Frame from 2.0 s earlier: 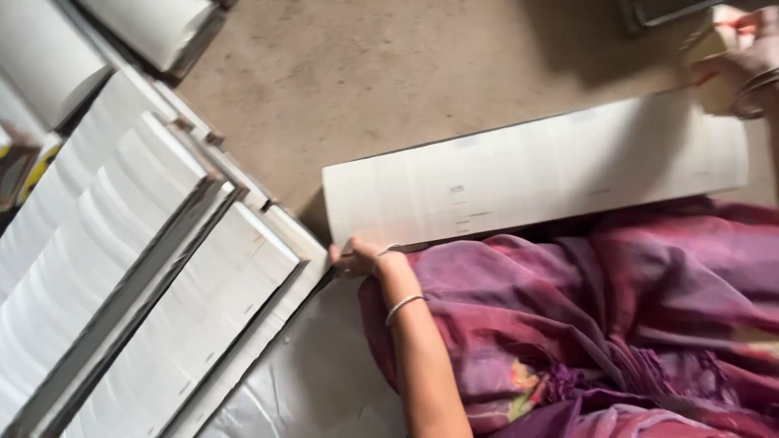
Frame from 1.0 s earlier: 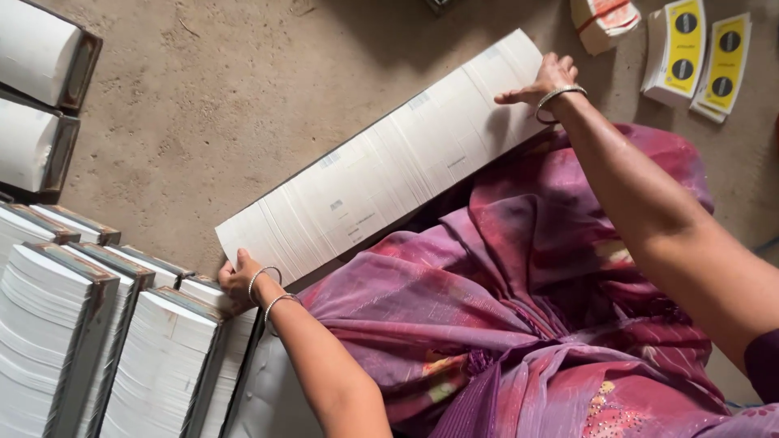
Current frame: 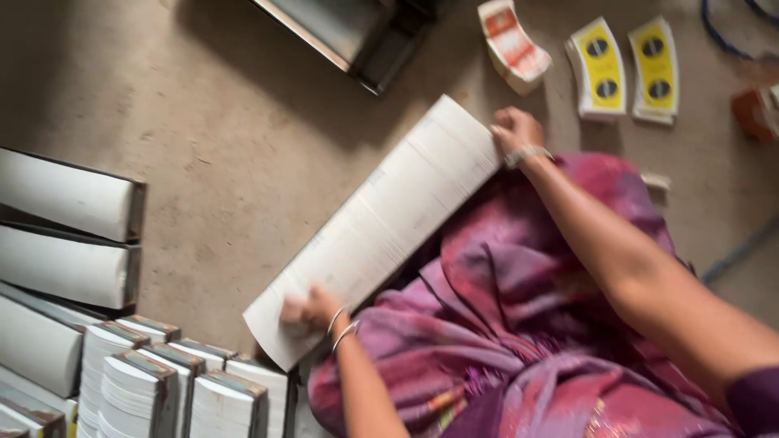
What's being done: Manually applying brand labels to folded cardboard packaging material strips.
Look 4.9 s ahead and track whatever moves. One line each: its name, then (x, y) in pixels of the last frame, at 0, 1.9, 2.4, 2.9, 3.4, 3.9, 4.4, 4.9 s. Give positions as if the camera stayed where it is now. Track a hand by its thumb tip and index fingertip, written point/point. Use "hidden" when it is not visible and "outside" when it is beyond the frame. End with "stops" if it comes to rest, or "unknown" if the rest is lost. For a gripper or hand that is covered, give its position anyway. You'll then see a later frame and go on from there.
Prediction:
long metal tray of white paper blanks: (375, 231) (372, 234) (379, 235) (383, 210) (387, 183) (367, 225) (299, 193) (196, 186)
left hand: (311, 287)/(284, 302) (296, 307)/(225, 334) (271, 329)/(269, 353) (260, 267)/(249, 280) (263, 239)/(246, 251) (307, 236)/(299, 256) (346, 246)/(322, 245) (330, 254)/(314, 256)

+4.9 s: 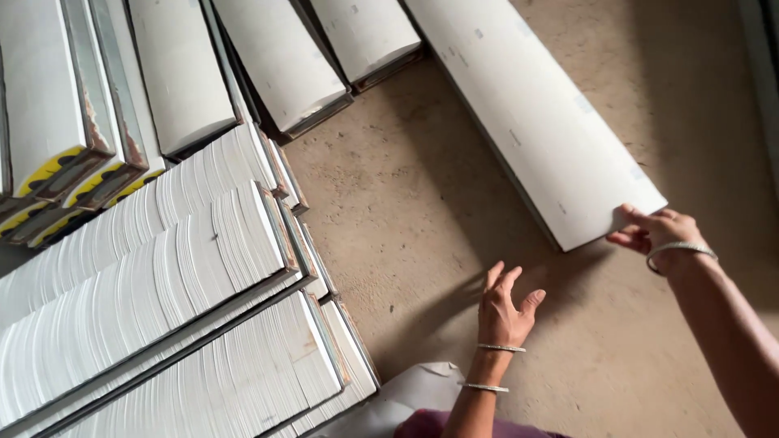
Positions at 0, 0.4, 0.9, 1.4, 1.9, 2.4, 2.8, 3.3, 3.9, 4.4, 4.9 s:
long metal tray of white paper blanks: (529, 103) (497, 34) (475, 7) (438, 32) hidden hidden hidden hidden hidden hidden hidden
long metal tray of white paper blanks: (213, 383) (213, 383) (213, 383) (213, 383) (213, 383) (216, 399) (228, 371) (251, 394) (337, 348) (537, 362) (604, 395)
left hand: (544, 294)/(516, 269) (511, 267)/(471, 233) (532, 279)/(479, 229) (540, 307)/(490, 253) (539, 395)/(524, 374) outside (127, 428)/outside outside (146, 416)/(145, 422) (330, 279)/(314, 293) (428, 311)/(400, 289)
right hand: (629, 207)/(633, 217) (566, 92)/(570, 100) (491, 61)/(493, 64) (488, 127)/(484, 108) (553, 422)/(550, 407) (348, 337)/(381, 317) (354, 357)/(386, 332) (393, 378)/(417, 368) (496, 282)/(507, 284) (726, 409)/(724, 425) (734, 428)/(772, 432)

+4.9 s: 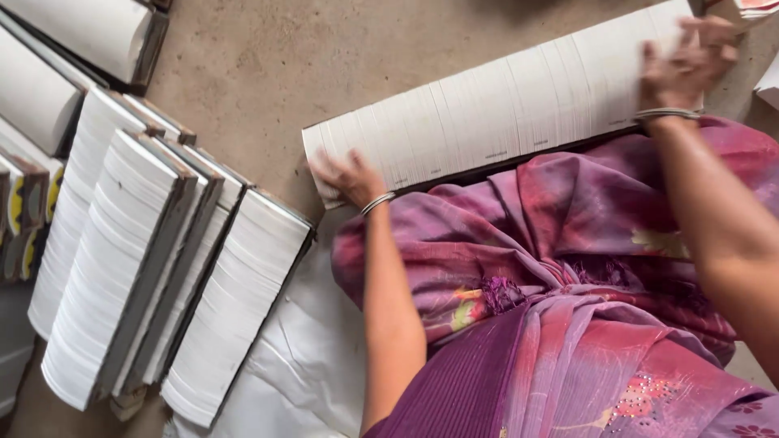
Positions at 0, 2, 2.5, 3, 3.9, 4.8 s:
long metal tray of white paper blanks: (505, 107) (540, 88) (529, 93) (515, 96) (500, 89) (502, 98)
left hand: (353, 150)/(321, 149) (301, 169)/(288, 174) (305, 168)/(285, 184) (302, 151)/(305, 172) (388, 112)/(362, 85) (480, 107)/(454, 73)

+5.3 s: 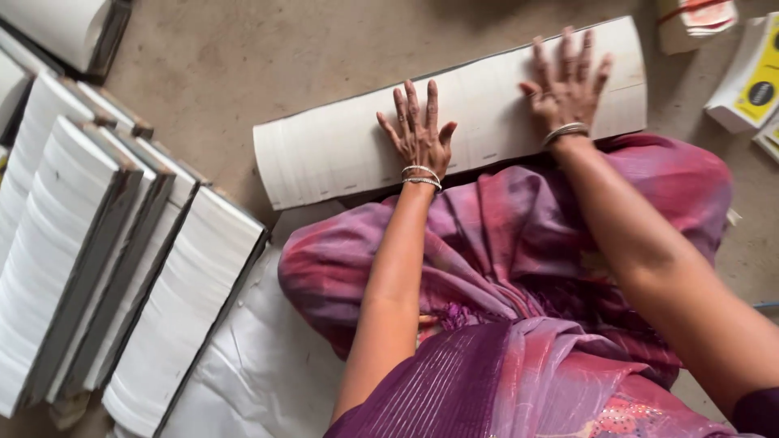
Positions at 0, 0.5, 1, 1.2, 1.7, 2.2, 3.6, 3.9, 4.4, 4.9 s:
long metal tray of white paper blanks: (453, 118) (453, 117) (464, 105) (464, 109) (466, 112) (480, 114) (461, 141) (451, 141) (455, 136) (463, 138)
left hand: (456, 121)/(431, 83) (501, 99)/(482, 56) (492, 86)/(473, 49) (528, 91)/(511, 46) (524, 104)/(528, 68) (387, 131)/(352, 105) (234, 196)/(219, 192) (249, 183)/(239, 188) (250, 183)/(262, 185) (324, 145)/(286, 133)
right hand: (522, 81)/(543, 35) (542, 74)/(558, 25) (586, 45)/(617, 0) (552, 62)/(574, 16) (574, 44)/(599, 5) (526, 62)/(545, 15) (368, 149)/(366, 104) (334, 181)/(329, 138) (302, 189)/(293, 145) (361, 138)/(365, 98)

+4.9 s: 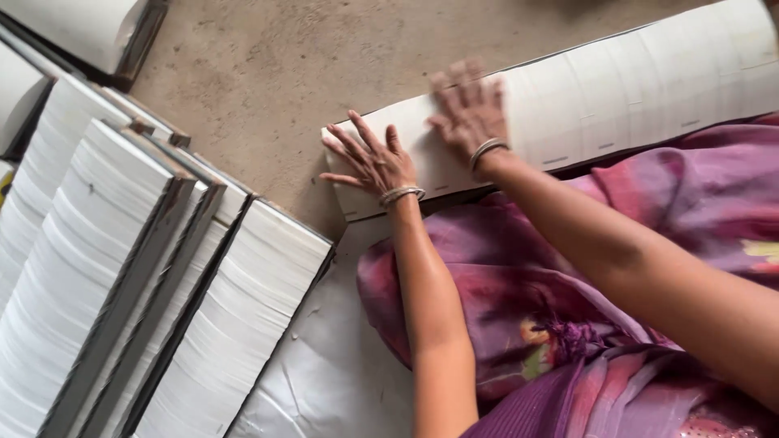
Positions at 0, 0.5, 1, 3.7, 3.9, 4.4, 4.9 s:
left hand: (391, 123)/(348, 110) (378, 122)/(337, 117) (335, 152)/(335, 178) (367, 132)/(341, 137) (460, 84)/(455, 72) (466, 74)/(459, 79) (473, 77)/(467, 78)
right hand: (431, 117)/(437, 71) (587, 54)/(612, 11) (746, 6)/outside outside (701, 38)/(710, 36) (493, 72)/(485, 73) (508, 72)/(490, 71)

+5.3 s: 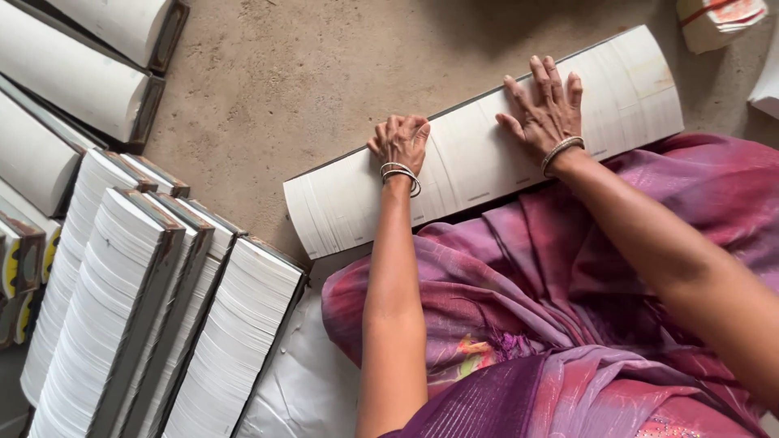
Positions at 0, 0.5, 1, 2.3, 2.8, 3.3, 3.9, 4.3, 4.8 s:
long metal tray of white paper blanks: (487, 142) (488, 137) (484, 138) (501, 126) (488, 119) (491, 121) (493, 120) (483, 121) (481, 123)
left hand: (427, 124)/(424, 126) (473, 111)/(467, 91) (467, 95)/(464, 100) (536, 134)/(532, 95) (543, 116)/(539, 76) (663, 68)/(682, 34) (664, 66)/(666, 48) (660, 67)/(660, 52) (656, 65)/(658, 49)
right hand: (495, 117)/(501, 81) (559, 100)/(562, 60) (554, 99)/(560, 61) (648, 39)/(680, 6) (659, 79)/(678, 54) outside outside outside outside

